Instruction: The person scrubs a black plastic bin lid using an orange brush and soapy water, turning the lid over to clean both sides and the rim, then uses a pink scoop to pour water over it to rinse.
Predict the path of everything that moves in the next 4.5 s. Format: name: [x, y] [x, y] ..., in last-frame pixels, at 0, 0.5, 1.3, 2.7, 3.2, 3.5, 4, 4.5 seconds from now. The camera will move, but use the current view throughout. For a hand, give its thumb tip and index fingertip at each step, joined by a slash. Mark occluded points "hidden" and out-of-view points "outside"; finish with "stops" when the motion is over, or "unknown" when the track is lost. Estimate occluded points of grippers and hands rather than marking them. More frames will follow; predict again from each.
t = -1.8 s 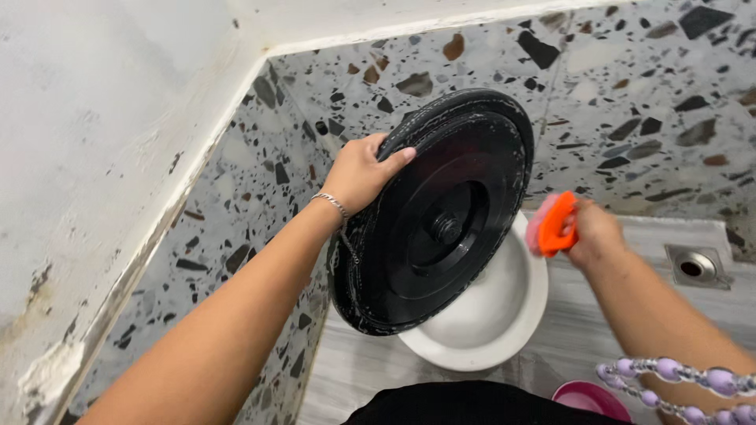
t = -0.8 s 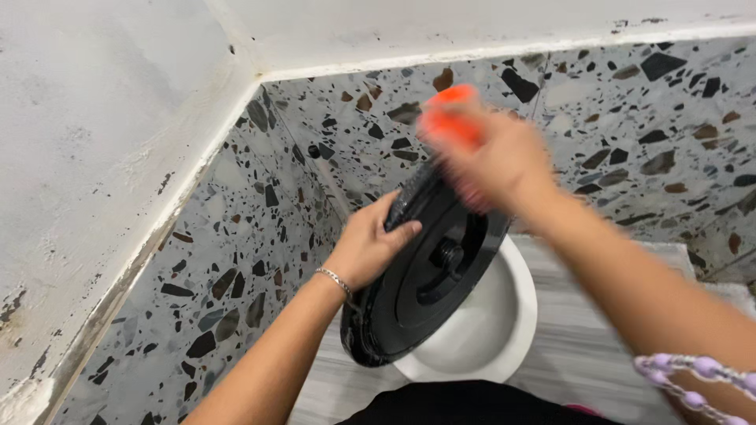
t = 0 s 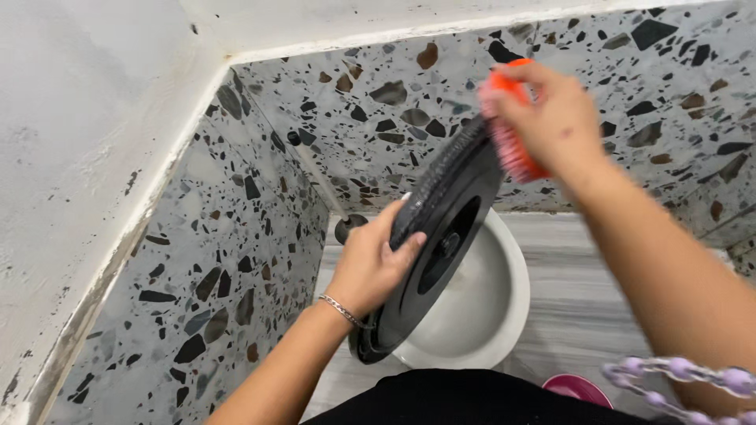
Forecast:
black plastic bin lid: [437, 242] [430, 240] [447, 218] [409, 256] [412, 252] [421, 246] [437, 227] [452, 241]
orange scrub brush: [512, 128] [508, 136] [555, 156] [413, 179] [460, 150] [490, 145] [491, 164] [556, 132]
left hand: [423, 236]/[413, 203] [417, 241]/[412, 203] [404, 289]/[395, 252] [402, 227]/[408, 190] [408, 231]/[416, 194] [427, 240]/[437, 214] [438, 242]/[454, 203] [499, 200]/[504, 165]
right hand: [488, 98]/[496, 75] [490, 113]/[489, 88] [553, 179]/[520, 129] [415, 190]/[411, 159] [438, 159]/[448, 136] [468, 148]/[480, 122] [472, 155]/[488, 123] [536, 94]/[540, 85]

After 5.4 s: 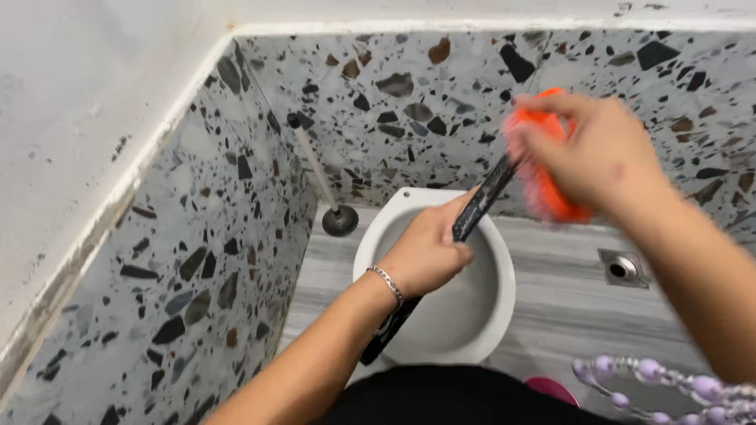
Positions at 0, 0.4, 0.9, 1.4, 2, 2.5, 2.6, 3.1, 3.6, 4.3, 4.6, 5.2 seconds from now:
black plastic bin lid: [462, 230] [441, 227] [453, 223] [435, 245] [431, 241] [429, 247] [422, 258] [423, 265] [406, 254] [425, 240] [422, 239] [428, 233]
orange scrub brush: [543, 159] [479, 173] [521, 147] [515, 136] [492, 122] [501, 121] [462, 133] [463, 159] [434, 213] [480, 155] [477, 158] [472, 171]
left hand: [460, 254]/[487, 187] [452, 235]/[471, 198] [457, 241]/[477, 179] [436, 223]/[455, 190] [420, 226]/[437, 192] [424, 232]/[440, 197] [419, 229]/[433, 193] [429, 237]/[436, 209] [415, 234]/[422, 201] [410, 244]/[423, 214] [411, 242]/[423, 211] [435, 249]/[455, 210]
right hand: [516, 141]/[516, 119] [472, 172]/[480, 145] [493, 139]/[499, 110] [505, 107]/[505, 84] [478, 84]/[482, 66] [467, 93]/[474, 75] [438, 133]/[441, 111] [453, 151]/[462, 119] [450, 171]/[461, 153] [476, 122]/[480, 120] [474, 126]/[478, 122] [456, 179]/[465, 147]

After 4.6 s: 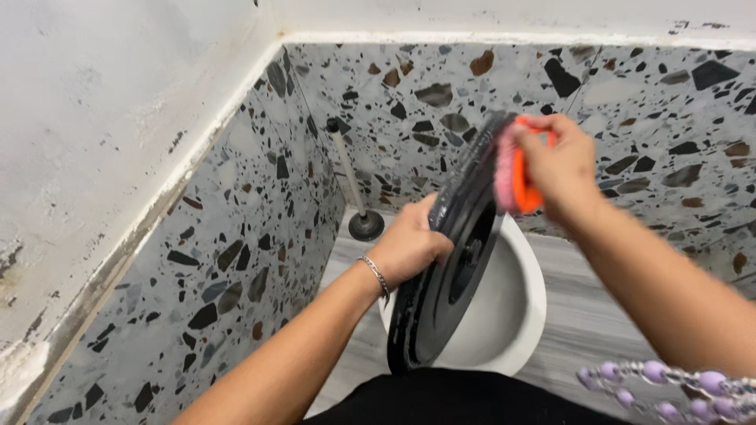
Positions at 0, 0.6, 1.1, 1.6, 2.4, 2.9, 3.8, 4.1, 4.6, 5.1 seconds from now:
black plastic bin lid: [459, 244] [466, 239] [469, 248] [476, 244] [465, 245] [465, 242] [461, 244] [455, 251] [458, 256] [459, 264]
orange scrub brush: [519, 166] [519, 179] [516, 176] [578, 143] [559, 149] [561, 143] [552, 148] [527, 165] [549, 157] [498, 192]
left hand: [448, 247]/[462, 217] [473, 255]/[495, 218] [464, 248]/[476, 221] [528, 174]/[535, 166] [444, 248]/[467, 217] [443, 248]/[466, 214] [441, 257]/[464, 221] [437, 264]/[463, 228] [502, 201]/[513, 164] [468, 242]/[487, 210]
right hand: [519, 134]/[523, 130] [502, 186]/[513, 154] [492, 184]/[499, 159] [559, 114]/[570, 94] [515, 132]/[525, 116] [523, 120]/[529, 98] [512, 136]/[523, 114] [497, 171]/[509, 145] [527, 148]/[538, 117] [493, 184]/[506, 160]

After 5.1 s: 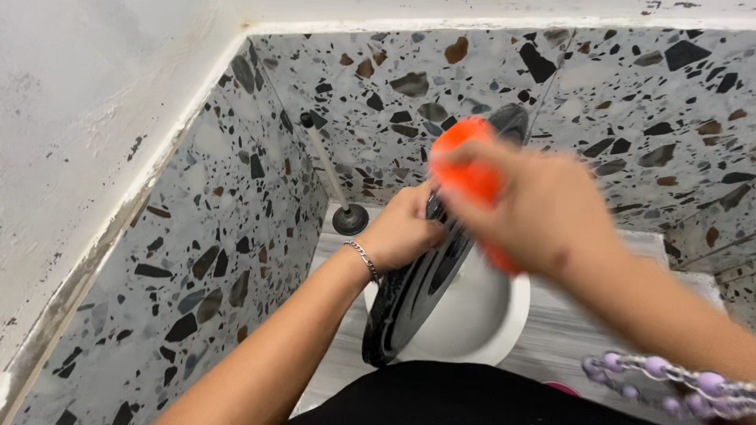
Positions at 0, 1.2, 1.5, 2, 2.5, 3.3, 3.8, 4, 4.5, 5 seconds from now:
black plastic bin lid: [437, 257] [427, 239] [428, 240] [424, 237] [421, 239] [416, 243] [442, 231] [443, 233] [442, 246] [418, 239]
orange scrub brush: [472, 183] [469, 171] [475, 154] [460, 162] [447, 180] [435, 193] [494, 203] [507, 178] [496, 151] [440, 184]
left hand: [444, 235]/[463, 201] [405, 242]/[420, 206] [400, 250]/[415, 215] [392, 243]/[406, 212] [391, 242]/[407, 206] [385, 174]/[407, 182] [438, 170]/[443, 143] [463, 169]/[478, 139] [452, 213]/[478, 168] [407, 219]/[423, 178]
right hand: [467, 175]/[479, 149] [472, 136]/[482, 125] [468, 117]/[472, 111] [452, 123]/[456, 120] [438, 157]/[445, 142] [422, 184]/[431, 162] [501, 163]/[507, 173] [516, 152]/[533, 117] [489, 137]/[508, 104] [452, 148]/[458, 136]

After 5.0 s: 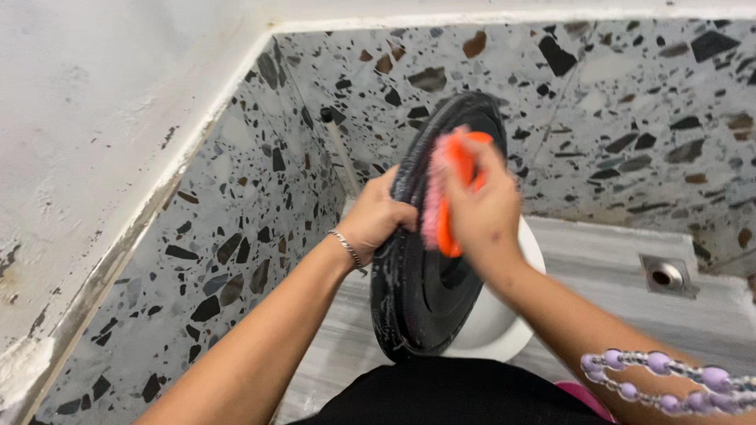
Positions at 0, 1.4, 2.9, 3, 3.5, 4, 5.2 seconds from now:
black plastic bin lid: [428, 242] [449, 239] [452, 238] [453, 244] [463, 240] [465, 233] [464, 221]
orange scrub brush: [451, 189] [498, 180] [503, 111] [474, 131] [543, 110] [548, 138] [561, 258]
left hand: [418, 222]/[434, 183] [422, 250]/[442, 208] [426, 258]/[448, 214] [432, 256]/[453, 213] [464, 231]/[478, 183] [459, 176]/[473, 154] [389, 232]/[409, 174]
right hand: [462, 154]/[469, 142] [507, 151]/[513, 156] [473, 80]/[486, 62] [462, 120]/[473, 94] [533, 79]/[538, 77] [545, 112]/[552, 109] [545, 256]/[581, 216]

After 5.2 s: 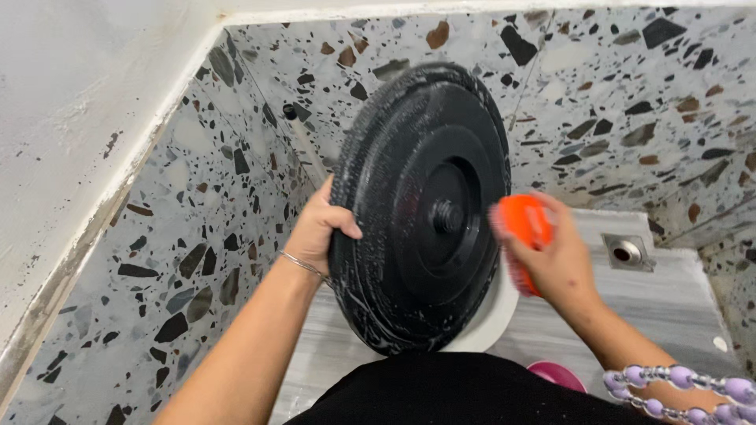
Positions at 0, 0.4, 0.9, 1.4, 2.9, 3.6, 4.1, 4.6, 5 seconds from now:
black plastic bin lid: [425, 210] [415, 220] [402, 214] [400, 217] [403, 219] [399, 223] [446, 256] [452, 267] [442, 272]
orange scrub brush: [522, 240] [472, 224] [439, 222] [441, 219] [454, 218] [583, 294] [613, 364] [571, 350] [434, 281]
left hand: [349, 228]/[367, 165] [362, 248]/[385, 197] [357, 243]/[373, 196] [364, 250]/[379, 205] [361, 253]/[374, 212] [327, 221]/[328, 203] [369, 252]/[378, 247] [374, 281]/[368, 285] [362, 287]/[355, 292]
right hand: [507, 239]/[540, 197] [451, 227]/[465, 181] [431, 236]/[445, 195] [433, 227]/[445, 196] [439, 211]/[460, 199] [563, 292]/[559, 283] [583, 370]/[582, 362] [541, 357]/[539, 342] [439, 297]/[442, 277]

